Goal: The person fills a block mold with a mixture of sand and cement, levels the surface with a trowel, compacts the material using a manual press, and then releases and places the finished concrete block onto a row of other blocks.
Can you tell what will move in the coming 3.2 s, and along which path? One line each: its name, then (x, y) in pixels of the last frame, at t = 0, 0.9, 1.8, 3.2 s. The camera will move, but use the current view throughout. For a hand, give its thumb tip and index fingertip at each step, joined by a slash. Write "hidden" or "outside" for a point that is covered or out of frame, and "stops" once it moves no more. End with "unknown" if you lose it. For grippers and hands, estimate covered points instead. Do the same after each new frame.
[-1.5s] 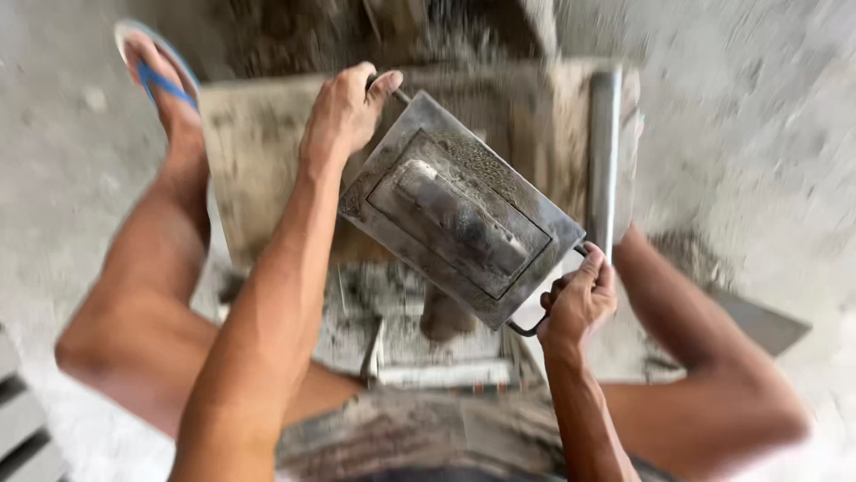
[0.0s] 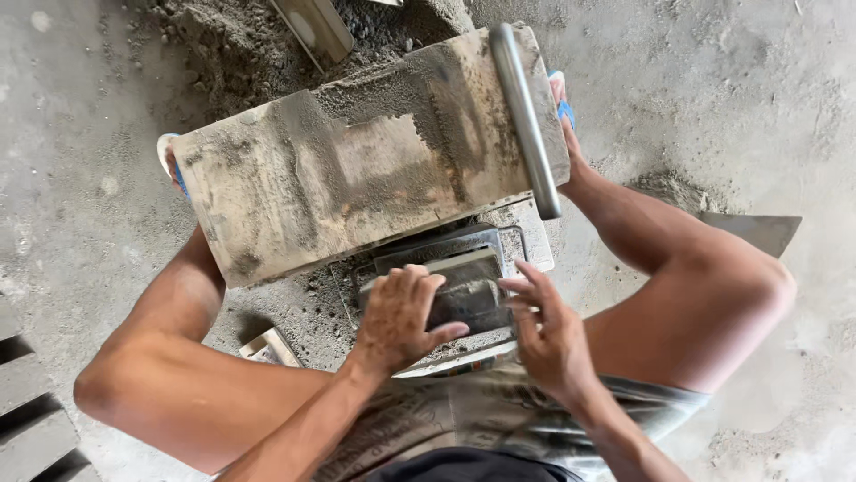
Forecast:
metal mold plate with raised ridge: (444, 291) (209, 196) (225, 211) hidden
concrete block on a thin tray: hidden (394, 313) (429, 308) hidden
left hand: (459, 330)/(434, 291) (242, 204)/(200, 203) (336, 280)/(368, 288) unknown
right hand: (525, 313)/(519, 268) (234, 178)/(192, 126) (513, 259)/(492, 273) unknown

